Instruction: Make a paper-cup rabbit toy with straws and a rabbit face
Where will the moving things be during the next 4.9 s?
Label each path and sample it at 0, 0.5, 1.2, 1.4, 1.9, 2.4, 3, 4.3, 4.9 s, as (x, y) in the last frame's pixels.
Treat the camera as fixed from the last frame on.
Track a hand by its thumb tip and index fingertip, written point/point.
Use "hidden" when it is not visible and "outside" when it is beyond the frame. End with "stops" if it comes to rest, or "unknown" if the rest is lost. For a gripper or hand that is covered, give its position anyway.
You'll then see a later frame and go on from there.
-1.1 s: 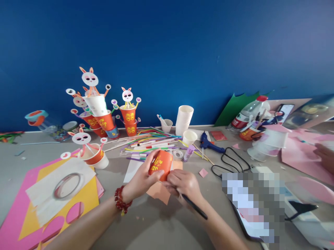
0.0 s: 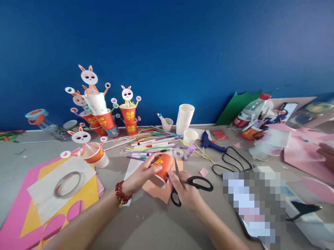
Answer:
red paper cup with gold print: (162, 169) (162, 166) (164, 166) (165, 166) (163, 173) (164, 178) (160, 174) (147, 177) (153, 187)
black-handled scissors: (182, 182) (184, 179) (181, 179) (181, 179) (179, 182) (187, 181) (190, 181) (179, 189) (181, 187)
left hand: (161, 166)/(165, 153) (162, 178)/(165, 151) (167, 177)/(169, 159) (166, 178)/(170, 163) (164, 183)/(172, 174) (163, 194)/(169, 170) (154, 175)/(158, 150) (141, 172)/(152, 155) (154, 184)/(156, 164)
right hand: (169, 171)/(174, 190) (173, 166)/(174, 188) (170, 167)/(173, 187) (171, 166)/(173, 186) (166, 173)/(172, 190) (174, 170)/(178, 192) (183, 167)/(177, 189) (165, 180)/(168, 193) (167, 175)/(164, 188)

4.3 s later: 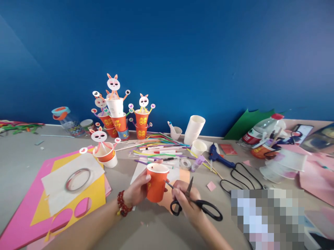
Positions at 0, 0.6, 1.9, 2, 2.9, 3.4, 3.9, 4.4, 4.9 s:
red paper cup with gold print: (157, 183) (162, 193) (163, 184) (163, 184) (161, 179) (163, 175) (160, 177) (162, 174) (163, 172)
black-handled scissors: (189, 199) (191, 197) (187, 201) (187, 200) (185, 204) (185, 195) (184, 208) (184, 199) (183, 203)
left hand: (153, 176)/(162, 161) (163, 190)/(166, 170) (161, 181)/(161, 184) (160, 180)/(160, 185) (160, 183)/(162, 186) (159, 180)/(164, 180) (159, 181)/(163, 182) (160, 178)/(164, 176) (160, 181)/(168, 174)
right hand: (175, 187)/(176, 201) (177, 183)/(173, 196) (173, 186)/(172, 196) (172, 186)/(171, 196) (170, 186)/(166, 195) (174, 179)/(172, 196) (167, 187)/(164, 194) (172, 182)/(166, 191) (170, 183)/(166, 195)

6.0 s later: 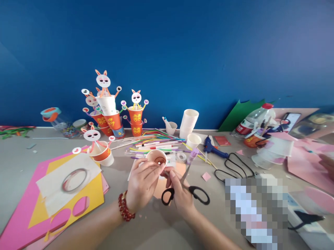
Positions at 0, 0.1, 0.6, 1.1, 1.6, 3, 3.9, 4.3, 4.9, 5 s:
red paper cup with gold print: (158, 161) (159, 161) (160, 152) (154, 145) (154, 144) (155, 147) (154, 145) (154, 148) stops
black-handled scissors: (182, 186) (182, 189) (185, 177) (175, 171) (173, 166) (176, 160) (177, 161) (174, 169) stops
left hand: (158, 171)/(168, 165) (159, 169)/(168, 164) (161, 163)/(171, 156) (155, 153)/(163, 149) (154, 150)/(161, 145) (155, 149)/(159, 145) (156, 154)/(163, 148) stops
right hand: (171, 171)/(161, 173) (171, 172)/(161, 174) (174, 162)/(166, 173) (164, 155)/(161, 165) (163, 151)/(158, 159) (165, 147)/(164, 161) (167, 150)/(161, 159) (162, 157)/(157, 162) (164, 154)/(159, 161) (164, 155)/(160, 163)

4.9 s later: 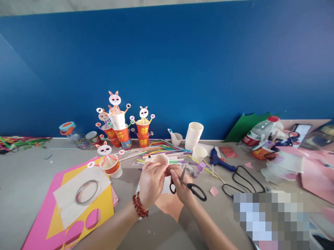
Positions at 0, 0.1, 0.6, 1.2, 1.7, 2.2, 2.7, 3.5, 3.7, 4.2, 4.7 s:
red paper cup with gold print: (162, 163) (163, 165) (167, 170) (165, 167) (163, 162) (163, 166) (163, 165) (164, 167) (166, 173) stops
black-handled scissors: (183, 183) (183, 185) (185, 183) (185, 183) (184, 181) (181, 188) (184, 182) (183, 182) (182, 190) (186, 182) (186, 182)
right hand: (172, 170)/(167, 176) (172, 171)/(168, 178) (174, 170)/(173, 182) (173, 170)/(169, 178) (176, 167)/(174, 179) (169, 175)/(166, 179) (172, 170)/(167, 176) (171, 171)/(169, 179) (170, 174)/(169, 183) (175, 169)/(175, 182) (173, 171)/(174, 182)

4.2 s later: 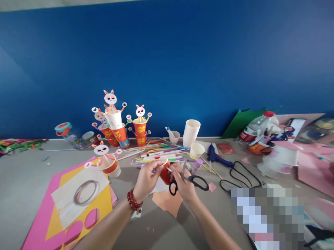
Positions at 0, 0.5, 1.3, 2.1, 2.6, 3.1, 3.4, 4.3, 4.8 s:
red paper cup with gold print: (165, 172) (165, 171) (162, 161) (161, 163) (164, 164) (168, 172) (168, 178) (165, 180) (164, 180)
black-handled scissors: (184, 179) (183, 179) hidden (180, 182) (186, 179) (188, 179) (189, 189) (183, 197) (181, 197)
left hand: (163, 166)/(168, 163) (163, 166)/(168, 165) (164, 172)/(171, 164) (163, 171)/(171, 164) (162, 166)/(165, 163) (166, 167)/(167, 170) (165, 172)/(167, 176) (162, 177)/(164, 179) (161, 177)/(163, 179)

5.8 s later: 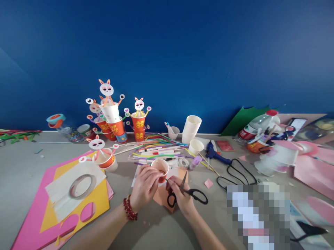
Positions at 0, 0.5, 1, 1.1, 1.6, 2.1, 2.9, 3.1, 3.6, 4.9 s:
red paper cup with gold print: (161, 171) (160, 171) (161, 174) (160, 174) (160, 175) (161, 182) (159, 175) (159, 177) (158, 187) (160, 186)
black-handled scissors: (184, 191) (182, 193) (181, 195) (181, 195) (180, 198) (182, 194) (180, 199) (180, 199) (182, 197) (188, 208)
left hand: (157, 179)/(165, 175) (159, 178)/(164, 176) (158, 177)/(161, 176) (158, 177)/(161, 177) (159, 178)/(161, 178) (159, 177)/(162, 174) (159, 178)/(162, 179) (159, 178)/(162, 180) (156, 178)/(162, 178) (165, 203)/(168, 179)
right hand: (170, 179)/(169, 191) (169, 180)/(165, 186) (168, 182)/(163, 187) (168, 182)/(163, 188) (168, 183)/(162, 189) (169, 181)/(167, 183) (165, 183)/(161, 189) (165, 183)/(162, 190) (167, 183)/(166, 191) (174, 197)/(174, 207)

